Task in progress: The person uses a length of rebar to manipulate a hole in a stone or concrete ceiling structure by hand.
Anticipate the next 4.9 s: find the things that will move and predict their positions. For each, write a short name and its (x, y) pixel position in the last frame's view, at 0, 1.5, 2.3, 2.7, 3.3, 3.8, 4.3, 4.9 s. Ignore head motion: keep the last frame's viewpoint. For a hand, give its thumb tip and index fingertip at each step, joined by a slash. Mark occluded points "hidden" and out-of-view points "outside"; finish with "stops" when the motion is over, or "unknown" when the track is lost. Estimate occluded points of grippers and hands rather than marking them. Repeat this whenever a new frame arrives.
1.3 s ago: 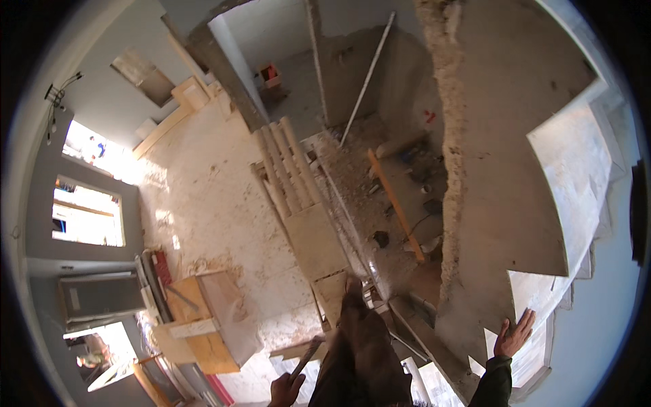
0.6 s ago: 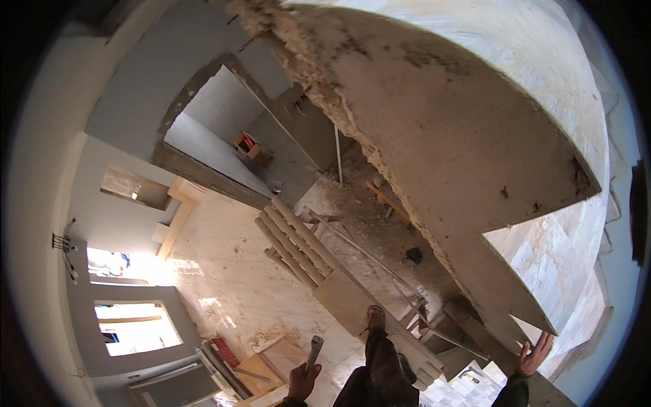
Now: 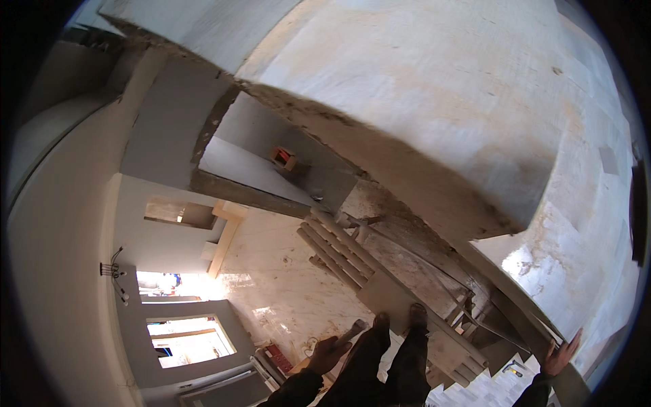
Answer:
long ribbed steel rebar tool: (344, 338) (305, 265) (308, 248) (289, 202) (285, 164) (312, 191) (283, 157) (286, 149)
left hand: (349, 343)/(340, 348) (328, 293)/(323, 282) (280, 216)/(289, 208) (263, 173)/(270, 167) (240, 141)/(247, 140) (274, 149)/(283, 152) (262, 165)/(282, 140) (278, 155)/(282, 133)
right hand: (559, 339)/(576, 329) (332, 297)/(339, 288) (325, 285)/(332, 293) (306, 237)/(313, 240) (278, 197)/(298, 187) (282, 169)/(289, 164) (288, 178)/(294, 172) (293, 187)/(304, 185)

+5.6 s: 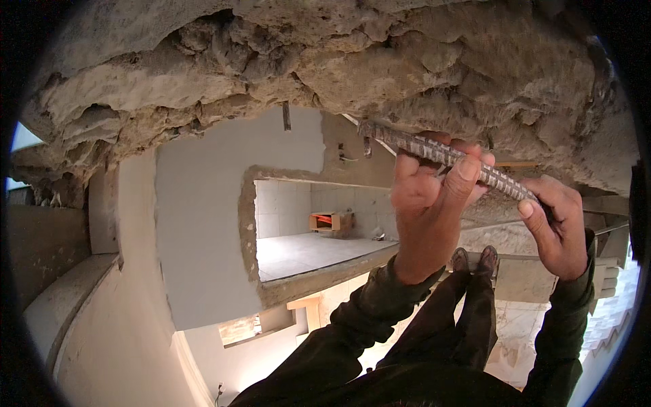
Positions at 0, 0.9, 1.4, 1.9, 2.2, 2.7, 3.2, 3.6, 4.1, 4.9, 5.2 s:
long ribbed steel rebar tool: (460, 163) (468, 153) (462, 159) (459, 159) (460, 157) (446, 155) (457, 165) (471, 156) (481, 175) (479, 266) (479, 232)
left hand: (469, 162)/(448, 139) (456, 144)/(442, 123) (467, 151)/(439, 129) (464, 152)/(439, 129) (465, 149)/(442, 129) (462, 147)/(438, 132) (460, 159)/(439, 138) (451, 147)/(444, 124) (511, 198)/(493, 146) (468, 282)/(476, 255) (500, 280)/(502, 249)
right hand: (525, 205)/(523, 192) (549, 191)/(554, 175) (528, 194)/(526, 184) (530, 189)/(530, 186) (530, 184)/(529, 181) (510, 183)/(504, 180) (524, 198)/(520, 182) (560, 211)/(558, 171) (530, 236)/(534, 220) (519, 330)/(548, 326) (551, 297)/(564, 278)

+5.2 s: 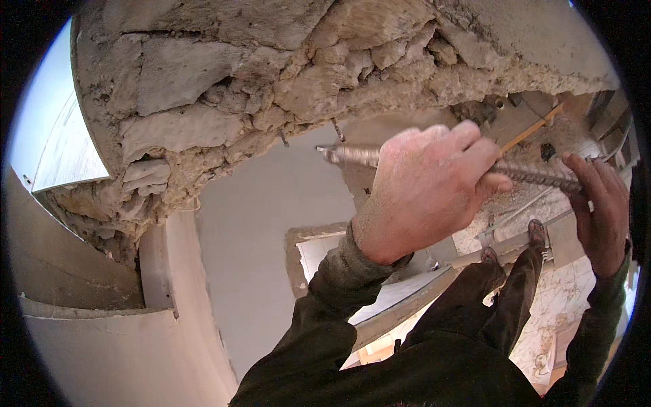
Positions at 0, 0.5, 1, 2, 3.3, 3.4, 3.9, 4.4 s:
long ribbed steel rebar tool: (466, 165) (469, 102) (464, 113) (449, 91) (455, 171) (457, 168) (415, 201) (383, 205)
left hand: (501, 187)/(484, 159) (507, 118)/(485, 92) (495, 134)/(470, 105) (488, 107)/(457, 86) (466, 185)/(459, 163) (469, 186)/(464, 165) (424, 211)/(438, 209) (406, 273)/(399, 229)
right hand: (579, 192)/(573, 161) (575, 121)/(575, 100) (571, 140)/(573, 128) unknown

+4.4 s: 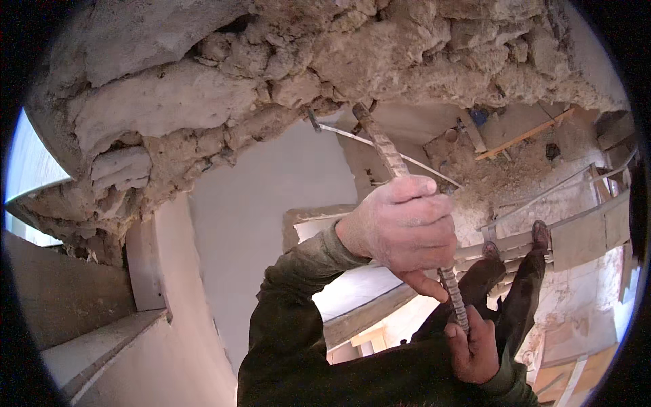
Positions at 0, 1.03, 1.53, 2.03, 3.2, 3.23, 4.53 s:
long ribbed steel rebar tool: (419, 209) (467, 194) (425, 205) (404, 198) (456, 195) (449, 198) (414, 191)
left hand: (445, 292)/(443, 243) (513, 256)/(493, 200) (460, 273)/(456, 226) (426, 258)/(423, 227) (494, 269)/(481, 204) (485, 275)/(475, 210) (444, 244)/(421, 206)
right hand: (450, 328)/(459, 325) (535, 291)/(539, 287) (473, 308)/(485, 315) (431, 296)/(435, 297) (514, 312)/(520, 319) (503, 319)/(510, 324) (430, 296)/(438, 297)

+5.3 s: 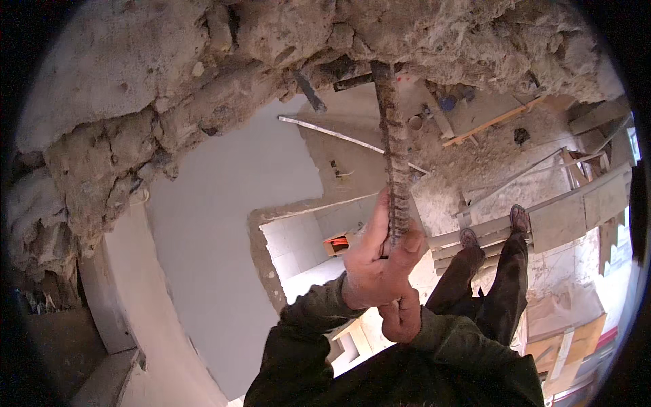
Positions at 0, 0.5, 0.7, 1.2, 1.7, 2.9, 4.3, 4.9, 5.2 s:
long ribbed steel rebar tool: (398, 183) (378, 170) (414, 171) (416, 181) (449, 174) (478, 144) (404, 174) (369, 169) (366, 168)
left hand: (411, 229)/(383, 179) (397, 208)/(369, 166) (449, 215)/(412, 162) (446, 222)/(404, 169) (493, 216)/(454, 165) (526, 149)/(479, 124) (415, 227)/(400, 179) (366, 217)/(358, 171) (354, 210)/(351, 171)
right hand: (377, 301)/(382, 274) (366, 263)/(371, 239) (427, 265)/(431, 246) (439, 276)/(437, 256) (487, 271)/(482, 259) (548, 202)/(543, 199) (405, 294)/(395, 290) (340, 280)/(332, 269) (329, 271)/(317, 259)

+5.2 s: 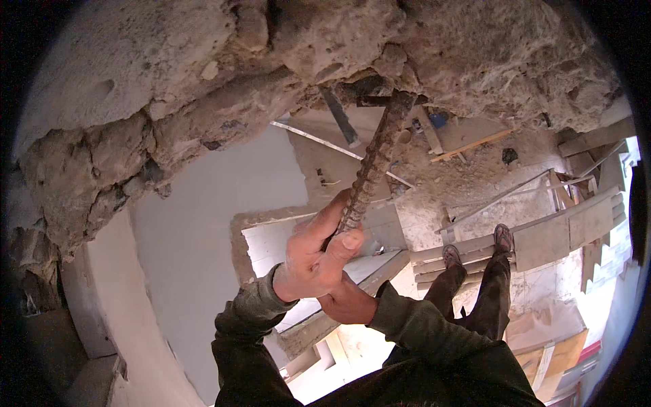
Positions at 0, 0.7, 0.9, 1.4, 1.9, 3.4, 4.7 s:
long ribbed steel rebar tool: (363, 188) (339, 171) (346, 168) (471, 172) (510, 150) (466, 208) (395, 230)
left hand: (354, 235)/(350, 192) (343, 206)/(334, 169) (362, 207)/(353, 173) (467, 219)/(450, 184) (499, 188)/(486, 149) (382, 285)/(385, 257) (311, 290)/(321, 272)
right hand: (316, 289)/(305, 276) (308, 248)/(301, 236) (340, 236)/(334, 218) (444, 233)/(442, 213) (464, 203)/(460, 187) (376, 263)/(379, 260) (310, 277)/(314, 275)

